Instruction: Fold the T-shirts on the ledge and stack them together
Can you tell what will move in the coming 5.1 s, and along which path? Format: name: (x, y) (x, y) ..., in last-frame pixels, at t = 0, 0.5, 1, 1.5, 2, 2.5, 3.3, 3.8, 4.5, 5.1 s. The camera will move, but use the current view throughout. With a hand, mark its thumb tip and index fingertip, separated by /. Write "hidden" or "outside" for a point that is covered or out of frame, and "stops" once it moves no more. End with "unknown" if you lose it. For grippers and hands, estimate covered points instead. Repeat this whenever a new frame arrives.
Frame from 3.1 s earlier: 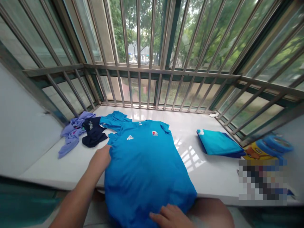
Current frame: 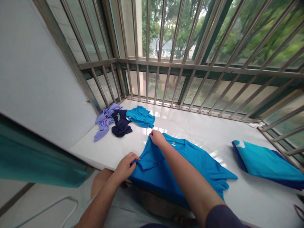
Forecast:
blue T-shirt with white print: (183, 166) (179, 166) (177, 172) (178, 172) (178, 171) (173, 167) (174, 170) (165, 164) (165, 164) (165, 162)
left hand: (134, 163)/(140, 161) (137, 160)/(139, 163) (138, 159)/(137, 163) (133, 163)/(137, 163) (142, 153)/(148, 150) (150, 154)/(150, 143) (178, 155)/(178, 154) (193, 167)/(193, 162) (192, 156)/(192, 152) (205, 153)/(207, 148)
right hand: (150, 135)/(151, 135) (148, 141)/(147, 138) (147, 172)/(147, 172) (143, 171)/(143, 170) (143, 171)/(145, 160) (180, 162)/(181, 155) (209, 163)/(210, 164) (204, 191)/(205, 178) (215, 189)/(217, 188) (217, 187)/(216, 188)

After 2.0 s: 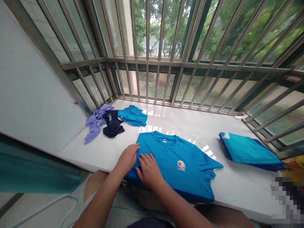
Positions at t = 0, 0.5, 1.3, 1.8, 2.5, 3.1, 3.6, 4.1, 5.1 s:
blue T-shirt with white print: (170, 166) (165, 162) (166, 165) (157, 161) (157, 160) (158, 158) (158, 160) (164, 163) (166, 157)
left hand: (135, 151)/(141, 148) (143, 151)/(142, 141) (169, 151)/(170, 150) (184, 161)/(184, 156) (183, 150)/(183, 147) (195, 146)/(197, 142) (197, 168)/(201, 159) (145, 134)/(147, 132) (143, 126)/(140, 126)
right hand: (136, 169)/(137, 158) (172, 157)/(172, 150) (198, 155)/(199, 156) (194, 182)/(195, 170) (203, 179)/(206, 178) (205, 177)/(205, 177) (189, 181)/(192, 168) (198, 150)/(196, 145) (197, 135)/(197, 135)

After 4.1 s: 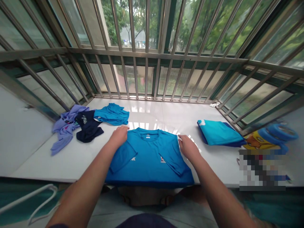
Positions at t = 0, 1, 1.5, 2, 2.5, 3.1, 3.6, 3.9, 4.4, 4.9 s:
blue T-shirt with white print: (148, 158) (149, 152) (148, 161) (149, 161) (149, 161) (150, 157) (149, 162) (149, 163) stops
left hand: (127, 132)/(129, 129) (123, 124)/(120, 125) (113, 146)/(115, 146) (120, 137)/(119, 136) (124, 138)/(124, 133) (122, 123)/(123, 122) (110, 169)/(117, 164) (119, 156)/(118, 149) (116, 163)/(117, 160) (119, 146)/(121, 141)
right hand: (179, 140)/(178, 136) (177, 126)/(178, 126) (185, 152)/(182, 150) (177, 139)/(178, 141) (173, 139)/(172, 133) (178, 124)/(175, 123) (182, 173)/(173, 162) (172, 159)/(172, 153) (184, 149)/(185, 146) (179, 148)/(177, 139)

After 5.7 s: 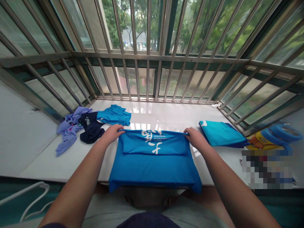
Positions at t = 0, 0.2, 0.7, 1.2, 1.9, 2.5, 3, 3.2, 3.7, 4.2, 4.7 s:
blue T-shirt with white print: (155, 158) (157, 155) (157, 164) (161, 163) (155, 165) (168, 161) (159, 164) (158, 164) (155, 166) (158, 162) (206, 133)
left hand: (124, 131)/(123, 131) (122, 131)/(121, 132) (117, 188)/(120, 186) (118, 182)/(125, 179) (135, 195)/(134, 202) (133, 188)/(136, 186) (136, 187)/(138, 185) (136, 185)/(139, 184) (137, 183)/(139, 186) (129, 175)/(132, 171) (140, 168)/(140, 155)
right hand: (185, 135)/(184, 134) (190, 135)/(189, 134) (204, 174)/(197, 171) (195, 161)/(198, 166) (140, 183)/(137, 178) (204, 143)/(200, 138) (140, 179)/(136, 169) (138, 181)/(137, 166) (144, 180)/(137, 177) (151, 170)/(148, 164) (216, 119)/(214, 118)

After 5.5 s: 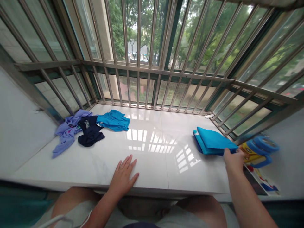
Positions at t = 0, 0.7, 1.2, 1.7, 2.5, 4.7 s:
blue T-shirt with white print: (209, 141) (217, 141) stops
blue T-shirt with white print: (114, 120) (122, 125) (157, 168) (153, 175) (151, 187) hidden
left hand: (135, 172)/(136, 160) (133, 140)/(136, 138) (153, 205)/(160, 188) (119, 166)/(119, 168) (172, 200)/(169, 177) (142, 192)/(155, 174)

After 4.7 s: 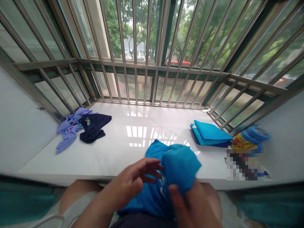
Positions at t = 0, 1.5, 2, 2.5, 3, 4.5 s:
blue T-shirt with white print: hidden (122, 174) (136, 171) (149, 177) (151, 153) (149, 156)
left hand: (141, 174)/(154, 162) (122, 153)/(113, 165) unknown

